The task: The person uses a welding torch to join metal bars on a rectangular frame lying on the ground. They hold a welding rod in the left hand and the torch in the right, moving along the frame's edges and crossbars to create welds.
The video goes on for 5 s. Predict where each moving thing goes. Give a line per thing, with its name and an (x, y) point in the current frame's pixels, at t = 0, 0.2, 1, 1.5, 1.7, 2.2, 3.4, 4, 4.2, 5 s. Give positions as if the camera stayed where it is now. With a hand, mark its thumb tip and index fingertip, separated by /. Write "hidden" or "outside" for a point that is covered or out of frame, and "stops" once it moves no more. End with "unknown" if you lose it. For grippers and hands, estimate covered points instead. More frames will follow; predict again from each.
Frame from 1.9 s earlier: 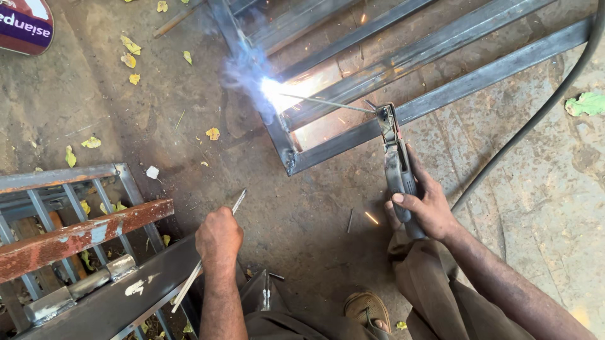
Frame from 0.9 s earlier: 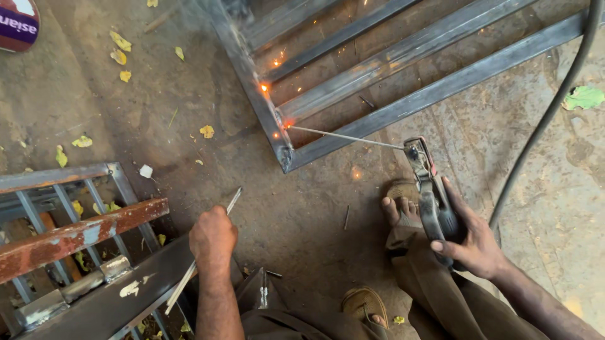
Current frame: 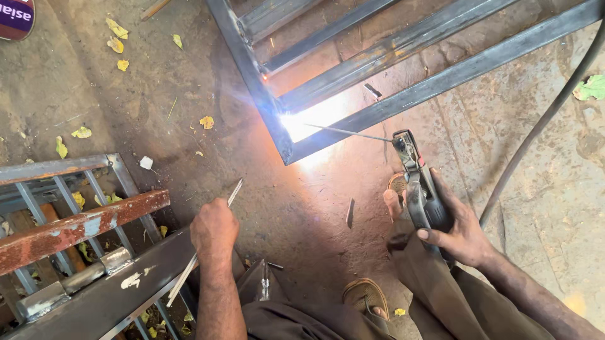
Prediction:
welding torch (black electrode holder with rod and cable): (422, 192) (421, 191) (426, 190) (428, 185) (449, 188) (431, 189) (420, 185) outside outside (333, 29)
bunch of spare welding rods: (205, 242) (205, 242) (206, 242) (209, 234) (206, 241) (205, 242) (217, 236) hidden hidden (240, 190)
right hand: (420, 234)/(436, 169) (419, 233)/(436, 170) (431, 218)/(430, 166) (443, 218)/(438, 165) (457, 222)/(458, 170) (435, 223)/(439, 167) (424, 208)/(429, 167) outside outside outside/(327, 33)

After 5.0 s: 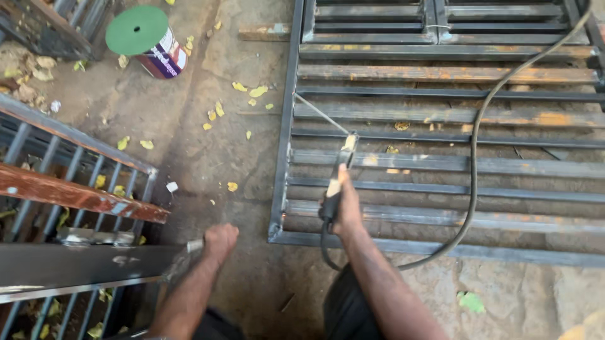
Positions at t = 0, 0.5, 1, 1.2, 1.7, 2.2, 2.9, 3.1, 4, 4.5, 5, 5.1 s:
welding torch (black electrode holder with rod and cable): (337, 179) (351, 181) (367, 210) (359, 205) (356, 205) (355, 207) (359, 210) (361, 207) (362, 208) stops
bunch of spare welding rods: (212, 241) (175, 181) (194, 183) (200, 190) (195, 187) (193, 190) (188, 198) (186, 197) stops
left hand: (238, 227)/(233, 233) (205, 179)/(205, 183) (217, 181)/(218, 183) (219, 186)/(220, 191) (216, 186)/(216, 190) (212, 191)/(213, 194) (210, 197)/(210, 200) (210, 195)/(210, 199) (204, 196)/(205, 199) stops
right hand: (344, 161)/(333, 179) (336, 198)/(352, 186) (350, 229)/(377, 211) (341, 226)/(378, 198) (338, 224)/(374, 200) (338, 227)/(374, 203) (350, 220)/(373, 204) (353, 216)/(374, 198) (356, 217)/(375, 201) (356, 218)/(376, 203) (360, 215)/(373, 208) (361, 216)/(371, 209)

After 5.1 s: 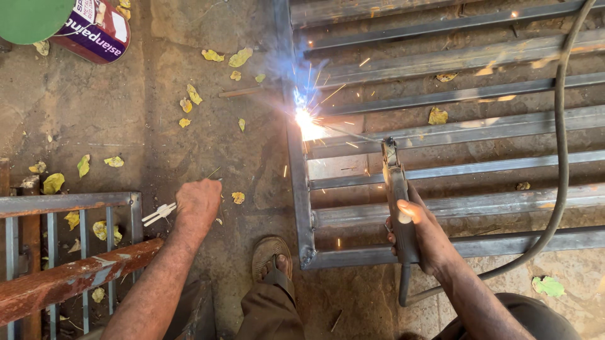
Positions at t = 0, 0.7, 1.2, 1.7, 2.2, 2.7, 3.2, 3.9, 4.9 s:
welding torch (black electrode holder with rod and cable): (398, 195) (403, 133) (376, 140) (371, 140) (371, 140) (377, 136) (375, 136) (372, 137) (374, 147)
bunch of spare welding rods: (182, 201) (202, 196) (179, 218) stops
left hand: (206, 197)/(207, 198) (218, 186)/(224, 191) (205, 200)/(204, 204) (205, 202)/(204, 206) (207, 199)/(207, 204) (207, 202)/(206, 206) (209, 199)/(208, 205) (209, 202)/(205, 207) (208, 201)/(202, 209)
right hand: (402, 203)/(407, 184) (390, 151)/(413, 117) (362, 161)/(393, 126) (358, 159)/(388, 125) (357, 158)/(388, 124) (363, 156)/(394, 122) (361, 156)/(393, 122) (359, 157)/(390, 123) (360, 169)/(392, 134)

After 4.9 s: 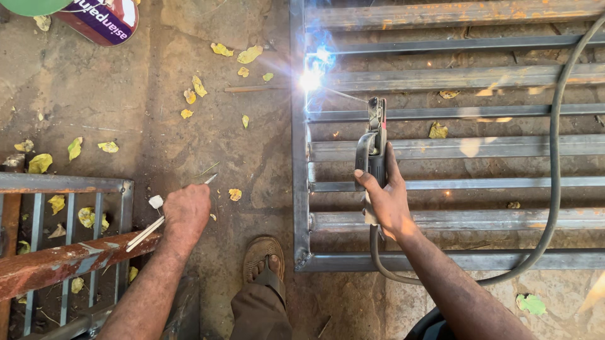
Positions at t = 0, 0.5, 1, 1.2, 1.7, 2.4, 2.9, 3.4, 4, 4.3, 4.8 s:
welding torch (black electrode holder with rod and cable): (373, 156) (374, 156) (388, 146) (382, 149) (379, 149) (383, 144) (373, 144) (371, 144) (382, 142) (375, 145) (371, 146)
right hand: (359, 176)/(392, 144) (365, 169)/(389, 143) (375, 163)/(401, 135) (372, 163)/(397, 136) (371, 163)/(392, 137) (367, 163)/(400, 130) (358, 168)/(394, 134) (356, 169)/(391, 132) (362, 164)/(399, 131) (359, 168)/(393, 134) (357, 171)/(392, 135)

